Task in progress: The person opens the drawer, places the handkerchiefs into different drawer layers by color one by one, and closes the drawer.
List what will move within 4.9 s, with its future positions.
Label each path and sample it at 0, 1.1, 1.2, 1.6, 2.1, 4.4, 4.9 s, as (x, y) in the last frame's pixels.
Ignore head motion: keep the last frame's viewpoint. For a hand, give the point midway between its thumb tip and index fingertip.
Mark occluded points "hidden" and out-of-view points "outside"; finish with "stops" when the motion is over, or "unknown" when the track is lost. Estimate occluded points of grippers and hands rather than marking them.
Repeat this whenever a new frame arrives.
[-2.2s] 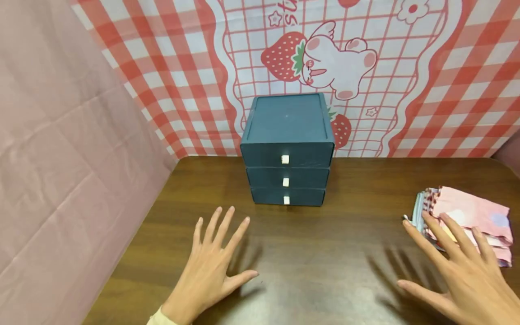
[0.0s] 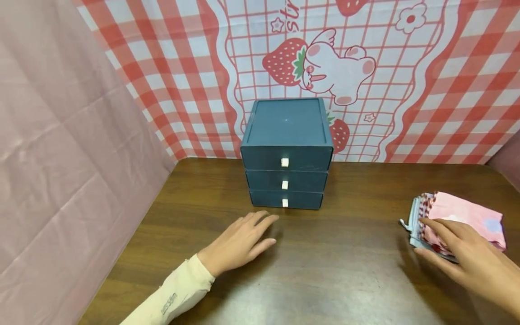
pink handkerchief: (467, 215) (467, 215) (467, 215) (459, 230) (464, 229) hidden hidden
teal drawer with white knob: (286, 200) (286, 200) (286, 200) (286, 201) (287, 201) (285, 219) (286, 225)
left hand: (281, 227) (293, 210) (294, 209) (289, 203) (288, 203) (288, 241) (289, 257)
right hand: (421, 237) (450, 205) (451, 204) (461, 202) (472, 205) unknown

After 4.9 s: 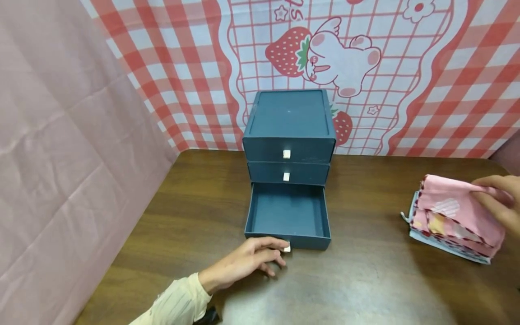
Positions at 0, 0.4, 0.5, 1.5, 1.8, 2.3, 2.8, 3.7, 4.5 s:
pink handkerchief: hidden (456, 212) (455, 210) (433, 209) (421, 213) (401, 215) (379, 216) (341, 218) (303, 219)
teal drawer with white knob: (288, 218) (287, 223) (287, 223) (287, 229) (287, 228) (287, 229) (287, 228) (286, 229) (282, 237)
left hand: (290, 249) (289, 257) (288, 258) (286, 275) stops

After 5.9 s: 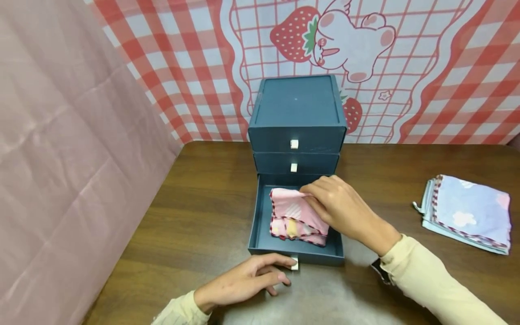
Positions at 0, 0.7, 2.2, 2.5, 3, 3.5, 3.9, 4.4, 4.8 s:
teal drawer with white knob: (294, 231) (295, 231) (294, 230) (294, 230) (295, 229) (294, 229) (294, 225) (294, 219) (292, 215)
left hand: (295, 266) (294, 267) (294, 268) (294, 267) (295, 266) (296, 265) (294, 260) (296, 252) (293, 240)
right hand: (307, 197) (305, 203) (293, 223) (294, 229) (292, 224) (311, 237) (337, 248) (372, 254) (402, 249)

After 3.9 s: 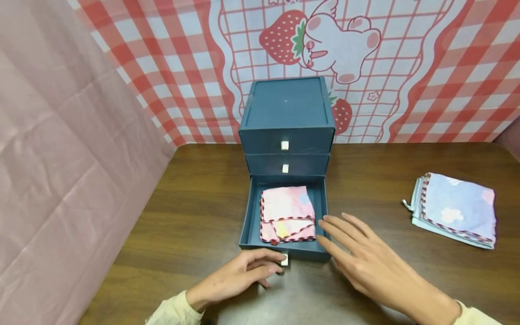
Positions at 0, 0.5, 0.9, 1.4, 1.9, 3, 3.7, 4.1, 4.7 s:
teal drawer with white knob: (286, 226) (286, 220) (284, 216) (284, 212) (286, 207) (290, 197) (290, 189) (290, 183) (291, 188)
left hand: (286, 261) (288, 252) (285, 241) (285, 234) (287, 225) (289, 207) (289, 195) (289, 188) (287, 183)
right hand: (327, 247) (362, 252) (390, 246) (428, 232) (441, 217) (437, 193) (441, 180) (449, 183) (458, 185)

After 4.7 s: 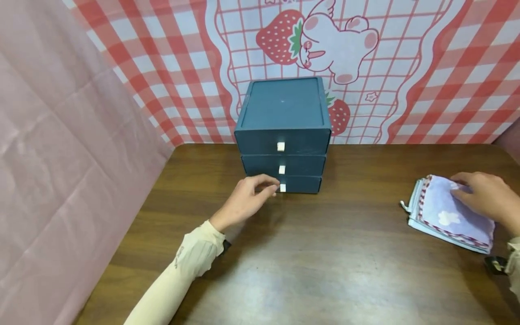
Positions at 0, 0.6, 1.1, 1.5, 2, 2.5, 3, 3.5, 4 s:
lavender handkerchief: (455, 213) (463, 219) (462, 217) (462, 218) (461, 216) (461, 216) (463, 216) (470, 215) (460, 214)
teal drawer with white knob: (284, 166) (284, 167) (284, 167) (284, 171) (283, 173) (283, 174) (284, 176) (283, 178) (281, 183)
left hand: (283, 184) (290, 180) (288, 179) (288, 179) (286, 180) (288, 182) (287, 188) (287, 198) (285, 208)

